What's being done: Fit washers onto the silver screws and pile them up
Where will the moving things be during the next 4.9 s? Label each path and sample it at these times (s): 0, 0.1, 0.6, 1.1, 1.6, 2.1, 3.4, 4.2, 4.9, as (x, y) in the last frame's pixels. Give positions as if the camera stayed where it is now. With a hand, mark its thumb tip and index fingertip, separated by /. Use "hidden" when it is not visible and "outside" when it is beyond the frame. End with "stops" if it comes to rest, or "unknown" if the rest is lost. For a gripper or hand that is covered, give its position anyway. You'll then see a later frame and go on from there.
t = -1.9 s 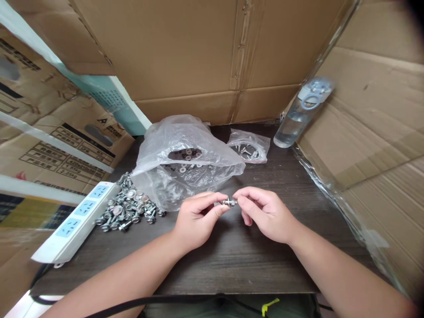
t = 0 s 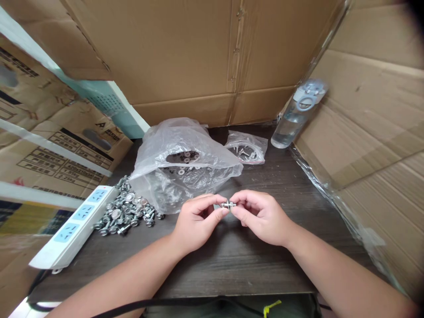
right hand: (232, 209)/(230, 209) (232, 208)/(231, 212) (232, 210)/(230, 206) (234, 206)/(233, 209) (234, 205)/(239, 220) (232, 209)/(229, 211) stops

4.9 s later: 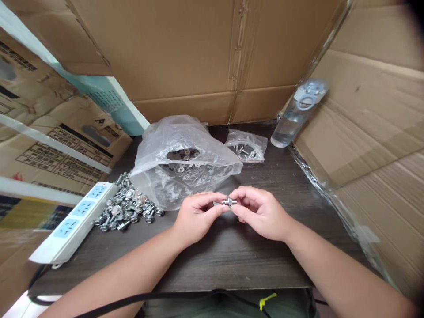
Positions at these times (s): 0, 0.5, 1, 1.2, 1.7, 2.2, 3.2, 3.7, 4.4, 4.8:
right hand: (232, 207)/(228, 205) (233, 202)/(235, 214) (231, 207)/(229, 209) (231, 206)/(230, 214) (232, 207)/(228, 201) (232, 205)/(237, 217) (232, 206)/(237, 219) (231, 208)/(226, 203) (232, 207)/(234, 217) (232, 209)/(228, 209)

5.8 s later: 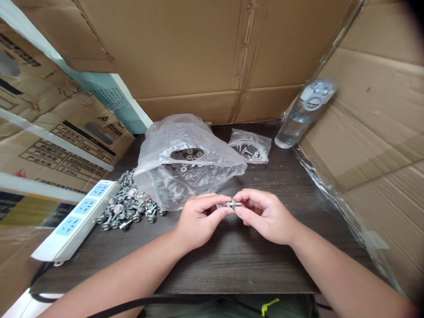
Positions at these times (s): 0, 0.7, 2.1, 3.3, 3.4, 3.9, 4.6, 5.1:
right hand: (235, 210)/(232, 208) (237, 207)/(235, 213) (237, 209)/(233, 210) (238, 209)/(238, 218) (238, 208)/(242, 223) (237, 210)/(232, 207) (238, 207)/(232, 208) (236, 209)/(235, 215)

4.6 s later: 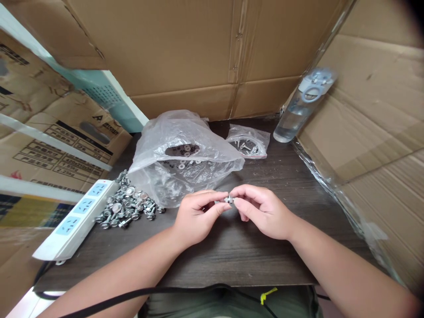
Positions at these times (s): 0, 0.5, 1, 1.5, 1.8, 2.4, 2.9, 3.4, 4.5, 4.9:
right hand: (235, 203)/(230, 203) (233, 204)/(232, 210) (233, 205)/(228, 199) (233, 204)/(229, 205) (233, 204)/(229, 205) (235, 202)/(231, 205) (233, 205)/(231, 207) (234, 204)/(229, 200) (233, 204)/(229, 206) (233, 204)/(236, 215)

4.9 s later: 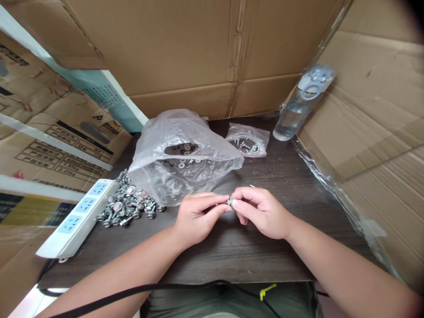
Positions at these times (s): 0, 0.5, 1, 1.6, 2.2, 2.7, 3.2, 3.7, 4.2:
silver screw with washer and nut: (230, 202) (229, 202) (229, 199) (228, 205) (105, 219) hidden hidden hidden hidden
silver screw: hidden hidden hidden hidden hidden hidden (258, 205) (255, 199) (237, 233)
left hand: (231, 208)/(235, 201) (230, 207)/(235, 200) (229, 204)/(232, 199) (235, 214)/(233, 202) (127, 209)/(121, 207) (113, 185)/(107, 188) (208, 231)/(197, 240) (250, 198)/(246, 199) (232, 231)/(237, 227)
right hand: (232, 202)/(236, 213) (233, 203)/(232, 211) (232, 201)/(228, 202) (232, 204)/(231, 207) (237, 194)/(236, 200) (238, 190)/(238, 199) (285, 158)/(278, 166) (286, 156)/(279, 167) (237, 187)/(236, 193)

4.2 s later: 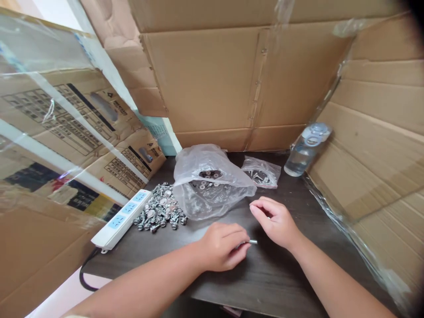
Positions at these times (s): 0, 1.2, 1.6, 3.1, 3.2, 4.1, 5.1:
silver screw: (251, 242) (207, 190) (209, 189) (218, 200) (218, 200) (238, 208) (239, 210)
flat silver washer: hidden hidden (215, 185) (223, 201) (224, 202) (239, 213) (240, 214)
small silver nut-like washer: hidden hidden hidden hidden (213, 175) (248, 212) (246, 215)
left hand: (246, 247)/(250, 243) (213, 192)/(215, 192) (214, 192)/(216, 193) (222, 205)/(226, 203) (223, 205)/(227, 202) (239, 218)/(239, 211) (240, 218)/(241, 214)

